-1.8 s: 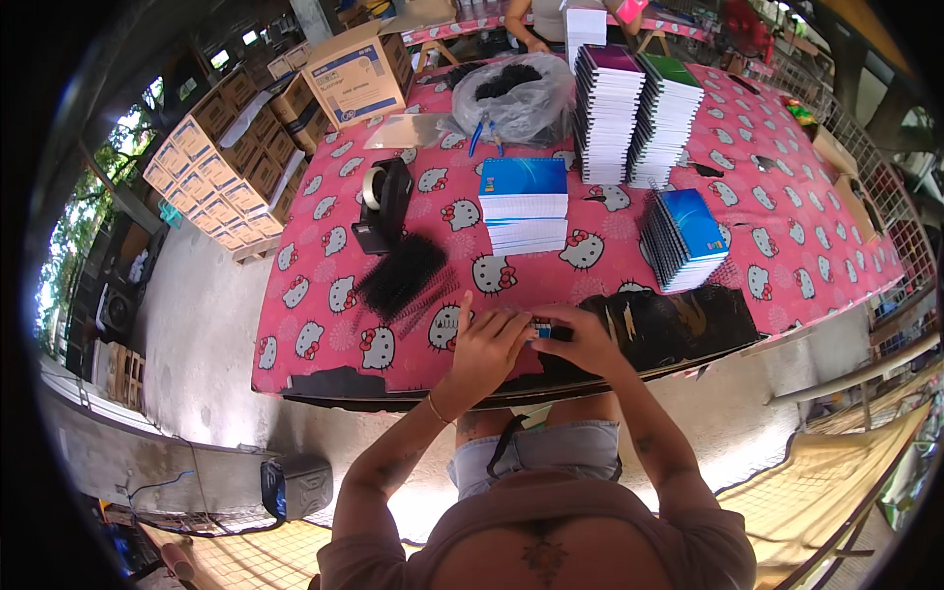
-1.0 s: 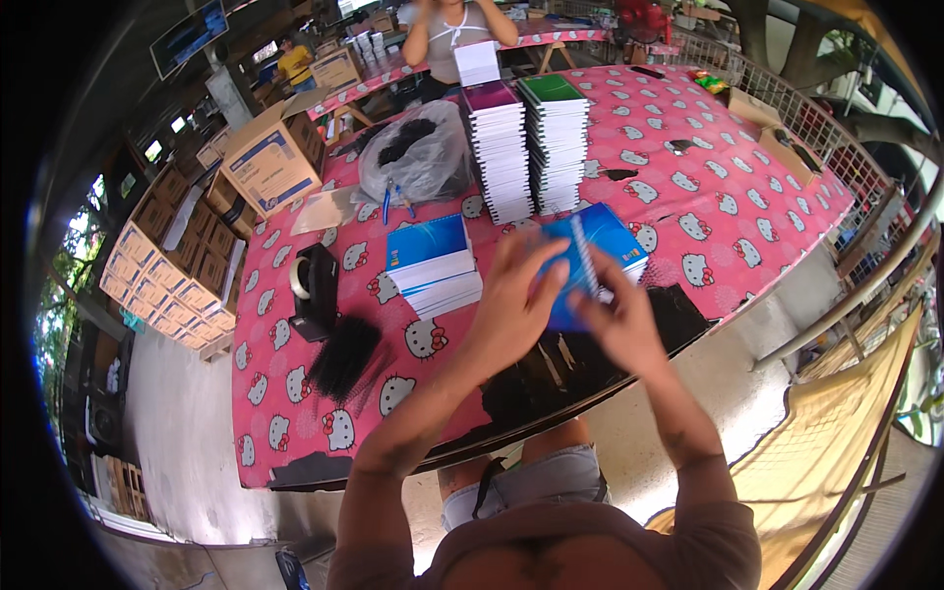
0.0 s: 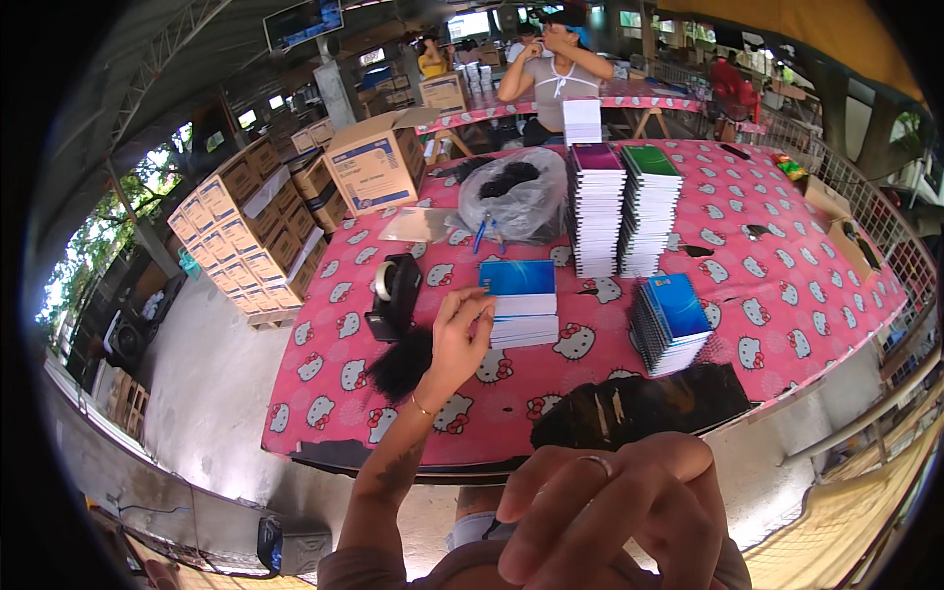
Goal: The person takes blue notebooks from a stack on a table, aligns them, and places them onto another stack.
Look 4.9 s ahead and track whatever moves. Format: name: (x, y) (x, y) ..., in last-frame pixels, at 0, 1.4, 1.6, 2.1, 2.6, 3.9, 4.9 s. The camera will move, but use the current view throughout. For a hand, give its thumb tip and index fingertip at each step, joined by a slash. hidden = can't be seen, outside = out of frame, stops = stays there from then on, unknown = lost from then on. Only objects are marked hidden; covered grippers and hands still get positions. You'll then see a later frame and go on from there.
stack of unbound blue notebooks: (519, 301) (515, 298) (516, 298) (510, 299) (510, 299) (504, 300) (500, 301)
left hand: (487, 311)/(491, 298) (489, 274)/(489, 274) (488, 274)/(489, 274) (481, 276)/(482, 278) (479, 276)/(478, 279) (475, 278)/(473, 281) (465, 279)/(462, 283)
right hand: outside (527, 315)/(557, 282) (529, 319)/(556, 284) (527, 330)/(551, 291) (529, 333)/(549, 294) (529, 330)/(538, 300) (535, 330)/(541, 308)

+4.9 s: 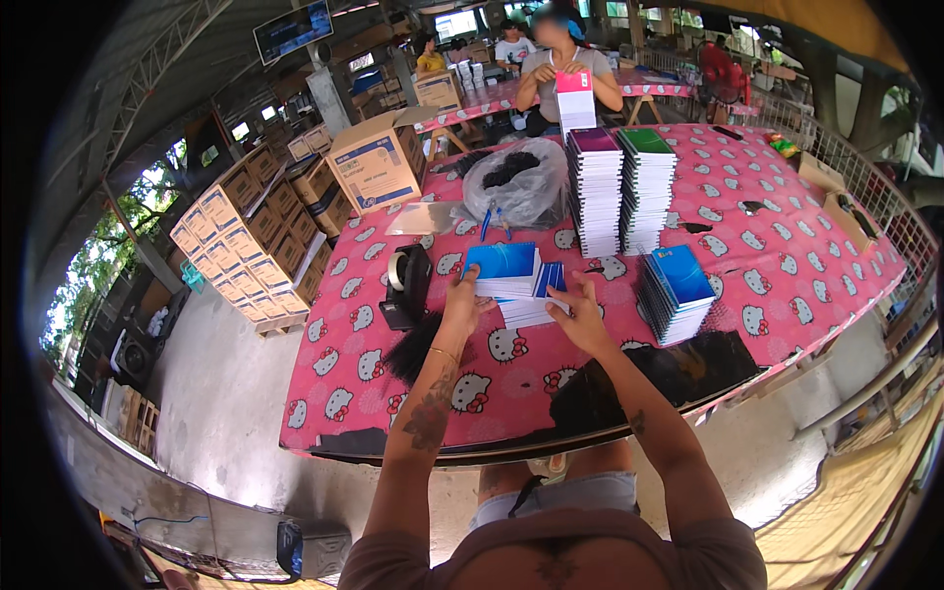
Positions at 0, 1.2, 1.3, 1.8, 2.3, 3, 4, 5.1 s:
stack of unbound blue notebooks: (512, 282) (511, 281) (513, 280) (507, 283) (509, 285) (511, 289) (509, 302) (518, 334)
left hand: (477, 263)/(473, 269) (470, 265)/(472, 271) (472, 264)/(473, 271) (471, 265)/(474, 272) (465, 267)/(470, 271) (465, 268)/(467, 273) (466, 267)/(470, 269) (468, 318)/(477, 316)
right hand: (548, 308)/(552, 287) (573, 291)/(561, 298) (572, 290)/(561, 298) (566, 292)/(559, 301) (563, 297)/(554, 300) (568, 295)/(543, 305) (559, 318)/(550, 315) (524, 360)/(547, 344)

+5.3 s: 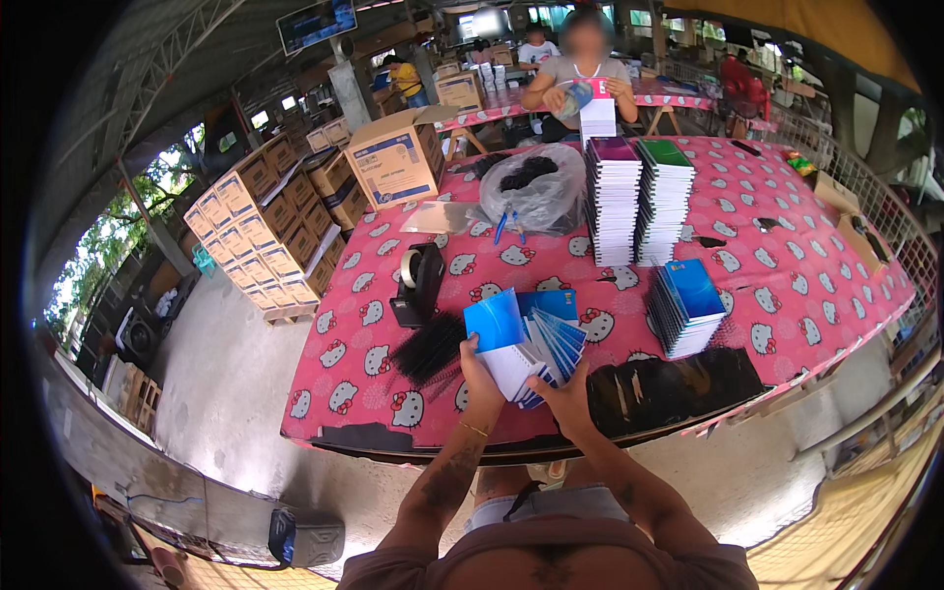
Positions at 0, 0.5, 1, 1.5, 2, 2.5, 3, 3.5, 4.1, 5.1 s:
stack of unbound blue notebooks: (524, 347) (526, 355) (533, 359) (600, 357) (607, 361) (608, 363) (602, 359) (596, 367) (567, 300) (561, 283)
small bundle of blue notebooks: hidden hidden hidden (505, 364) (528, 388) (514, 351) (528, 372) (522, 377) (497, 371) (517, 367)
left hand: (476, 335)/(491, 329) (480, 346)/(500, 334) (483, 348)/(497, 340) (493, 335)/(490, 321) (543, 362)/(549, 336) (496, 322)/(496, 295) (506, 352)/(519, 339) (493, 356)/(500, 344) (465, 355)/(483, 345) (484, 351)/(490, 349)
right hand: (530, 379)/(562, 353) (533, 397)/(570, 361) (551, 384)/(579, 357) (607, 392)/(634, 351) (608, 399)/(642, 357) (607, 400)/(640, 360) (597, 394)/(650, 350) (587, 379)/(619, 336) (582, 289)/(563, 285) (554, 269)/(550, 285)

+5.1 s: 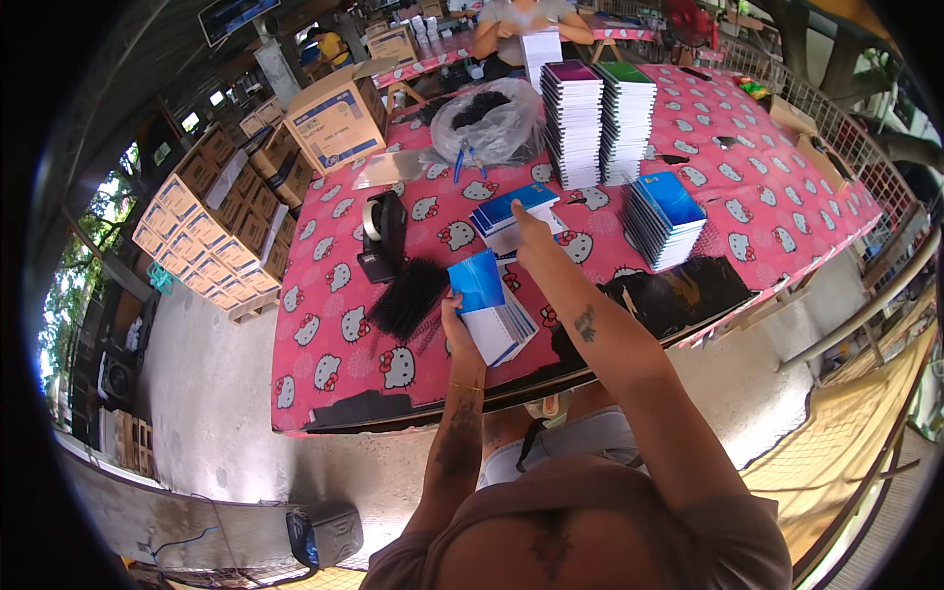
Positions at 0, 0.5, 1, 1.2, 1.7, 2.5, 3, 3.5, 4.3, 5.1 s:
blue notebook: hidden hidden hidden hidden hidden hidden (487, 187) (503, 196) (493, 193) (540, 316)
small bundle of blue notebooks: (490, 307) (502, 312) (513, 321) (525, 320) (542, 317) (521, 328) (492, 198) hidden hidden hidden
left hand: (453, 298)/(458, 294) (477, 289)/(473, 266) (493, 293)/(485, 272) (523, 292)/(519, 258) (556, 325)/(533, 254) (515, 356)/(471, 314) (479, 206)/(454, 200) (444, 209)/(481, 210) (494, 220)/(494, 205) (515, 319)/(516, 303)
right hand: (506, 202)/(504, 220) (539, 277)/(525, 259) (545, 337)/(548, 318) (543, 323)/(557, 264) (549, 332)/(550, 278) (540, 338)/(535, 279) (502, 189)/(510, 183) (539, 185)/(514, 213) (560, 184)/(555, 180) (548, 321)/(549, 285)

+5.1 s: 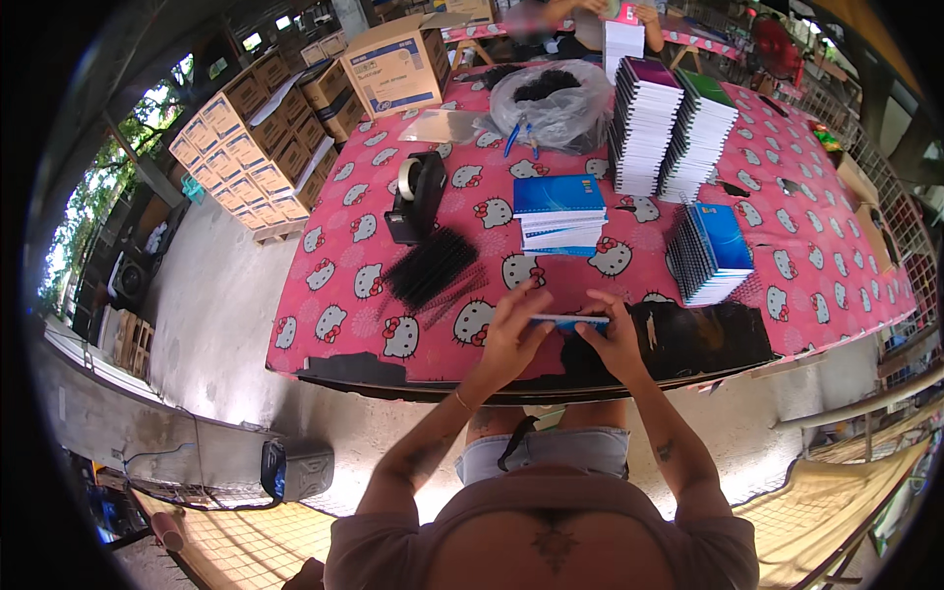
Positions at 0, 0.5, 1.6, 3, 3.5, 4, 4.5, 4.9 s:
blue notebook: (569, 322) (557, 321) (555, 341) (553, 340) (537, 340) (536, 345) (548, 345) (548, 347)
black spiral coil: hidden hidden (499, 326) (523, 321) (521, 328) hidden hidden hidden
left hand: (544, 318)/(550, 302) (471, 292)/(465, 283) (521, 340)/(517, 321) (557, 367)/(527, 318) (561, 389)/(543, 340) (569, 379)/(553, 326) (555, 350)/(553, 322) (558, 350)/(561, 334)
right hand: (576, 329)/(588, 292) (570, 327)/(570, 307) (571, 346)/(564, 332) (553, 346)/(547, 326) (547, 351)/(540, 333) (548, 354)/(540, 331) (551, 355)/(549, 333) (578, 345)/(572, 336)

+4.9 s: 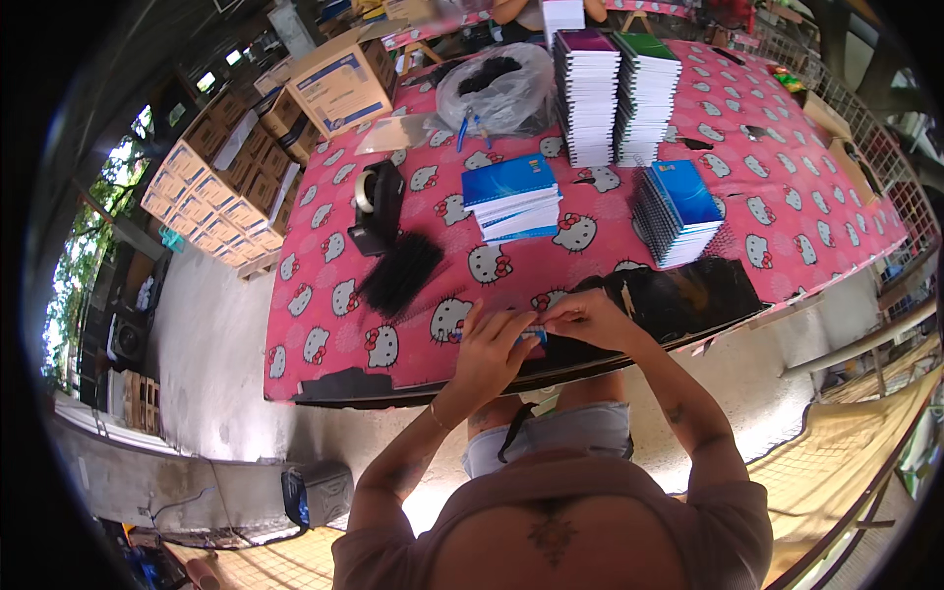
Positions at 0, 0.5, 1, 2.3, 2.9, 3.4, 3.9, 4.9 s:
blue notebook: (519, 335) (539, 341) (679, 179) (677, 189) stops
blue notebook: (507, 180) (507, 180) (507, 180) (543, 257) (536, 302) (530, 307) stops
left hand: (529, 336)/(529, 320) (532, 340)/(532, 327) (652, 199)/(670, 189) (524, 263)/(530, 244) (449, 299)/(446, 280) (469, 311)/(464, 302) (473, 314)/(471, 303) (514, 334)/(493, 294)
right hand: (550, 328)/(544, 320) (550, 327)/(551, 317) (688, 231)/(698, 188) (600, 263)/(606, 214) (548, 309)/(547, 287) (540, 312)/(534, 298) (541, 313)/(533, 298) (543, 313)/(539, 291)

